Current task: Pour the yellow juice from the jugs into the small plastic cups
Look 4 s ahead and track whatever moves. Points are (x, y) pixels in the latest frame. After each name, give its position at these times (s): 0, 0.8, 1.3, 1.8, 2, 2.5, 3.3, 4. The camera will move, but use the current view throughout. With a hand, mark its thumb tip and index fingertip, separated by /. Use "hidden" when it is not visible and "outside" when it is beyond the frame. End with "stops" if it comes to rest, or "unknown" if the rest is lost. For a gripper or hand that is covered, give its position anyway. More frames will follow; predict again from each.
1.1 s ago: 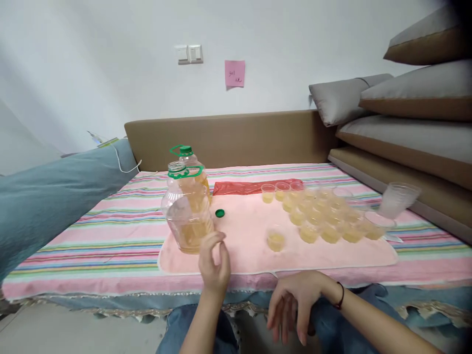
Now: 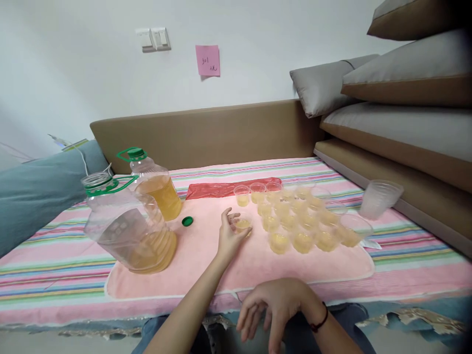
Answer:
small clear plastic cup: (243, 225) (244, 204) (246, 204) (246, 209) stops
small clear plastic cup: hidden hidden hidden hidden hidden (386, 191) (377, 189) (396, 159)
left hand: (250, 229)/(232, 209) (252, 208)/(238, 197) (255, 210)/(240, 197) (231, 223)/(232, 223) (226, 241)/(234, 250) (228, 244)/(229, 237) (239, 241)/(234, 232) (232, 241)/(231, 234)
right hand: outside/(238, 341) (237, 299)/(231, 277) (237, 301)/(231, 277) (235, 282)/(232, 269) (240, 280)/(238, 266) (396, 195)/(408, 190) (374, 184)/(414, 165) (398, 161)/(447, 122)

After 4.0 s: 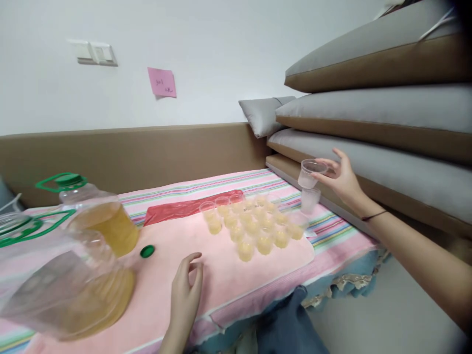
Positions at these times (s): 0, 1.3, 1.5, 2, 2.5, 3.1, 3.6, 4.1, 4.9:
large open juice jug with green handle: (63, 283) (63, 283) (63, 283) (63, 283) (88, 280) (146, 284) (252, 330) (301, 343) outside
small clear plastic cup: (310, 173) (216, 270) stops
left hand: (201, 264)/(200, 257) (141, 296)/(147, 287) (135, 302)/(141, 293) outside outside/(18, 336) (42, 334)/(83, 300) outside/(215, 298) outside/(262, 314) outside/(270, 315)
right hand: (311, 174)/(329, 149) (208, 281)/(222, 240) (205, 281)/(219, 239) (102, 318)/(130, 258) (44, 339)/(107, 250) (113, 318)/(150, 244) (266, 324)/(257, 264) (315, 328)/(294, 276) (302, 342)/(283, 283)

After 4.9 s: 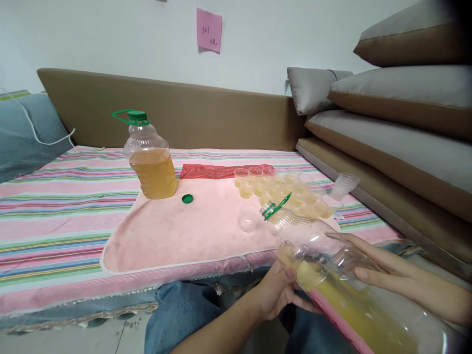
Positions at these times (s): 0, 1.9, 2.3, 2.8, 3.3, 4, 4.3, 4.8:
large open juice jug with green handle: (354, 285) (338, 265) (339, 263) (340, 263) (341, 263) (345, 263) (341, 263) (341, 264)
left hand: (294, 271)/(310, 255) (275, 249)/(318, 249) stops

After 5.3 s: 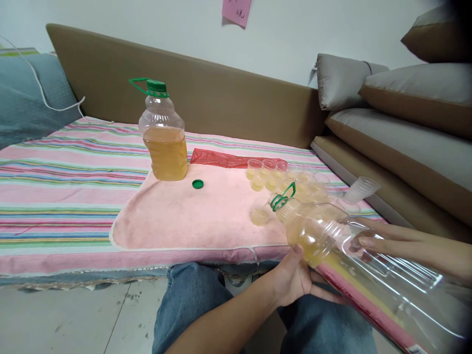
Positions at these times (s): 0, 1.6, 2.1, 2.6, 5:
large open juice jug with green handle: (367, 267) (365, 266) (362, 265) (351, 267) (154, 176)
left hand: (295, 243)/(340, 252) (293, 241)/(337, 248) (293, 237)/(326, 238) (294, 238)/(299, 226) (148, 196)/(137, 160)

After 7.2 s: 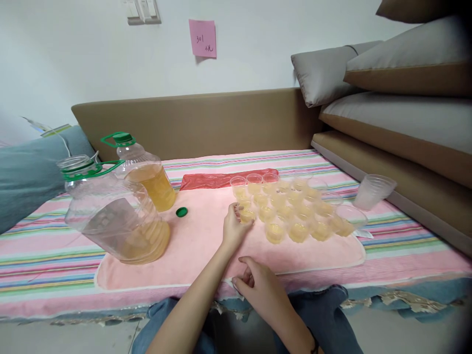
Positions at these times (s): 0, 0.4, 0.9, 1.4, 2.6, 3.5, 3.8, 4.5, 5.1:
small clear plastic cup: hidden hidden (395, 188) (373, 184) (388, 171) (383, 175) (384, 173) (343, 155) (244, 246)
left hand: (253, 220)/(241, 205) (250, 224)/(236, 206) (230, 219)/(234, 227) (216, 220)/(217, 218) (209, 221)/(209, 218) (205, 221)/(204, 218) (203, 221)/(203, 218) (203, 223)/(204, 220) (191, 235)/(195, 231)
right hand: (239, 280)/(237, 260) (240, 280)/(236, 261) (371, 216)/(365, 209) (372, 182)/(405, 166) (392, 162)/(447, 137) (386, 162)/(436, 138) (386, 162)/(432, 136) (354, 155)/(401, 98) (236, 252)/(246, 215)

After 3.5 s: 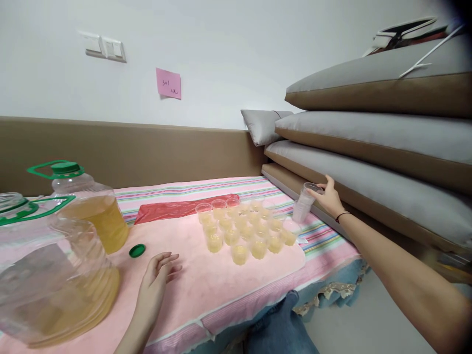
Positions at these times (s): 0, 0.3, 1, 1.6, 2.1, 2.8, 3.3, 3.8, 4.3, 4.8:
large open juice jug with green handle: (52, 277) (52, 277) (52, 277) (52, 277) (52, 277) (50, 283) (79, 268) (192, 315) outside (289, 336)
small clear plastic cup: (307, 198) (307, 196) (279, 187) (214, 277) stops
left hand: (173, 256)/(170, 254) (171, 256)/(170, 254) (172, 259)/(171, 257) (157, 276)/(160, 271) (107, 308)/(103, 295) outside outside/(8, 296) outside/(173, 284) outside/(262, 324) outside/(278, 313)
right hand: (306, 189)/(325, 174) (306, 189)/(323, 173) (283, 188)/(299, 156) (207, 285)/(215, 242) (198, 278)/(206, 240) (23, 328)/(102, 235) (24, 330)/(129, 220) outside/(219, 235) outside/(275, 266) outside/(273, 329)

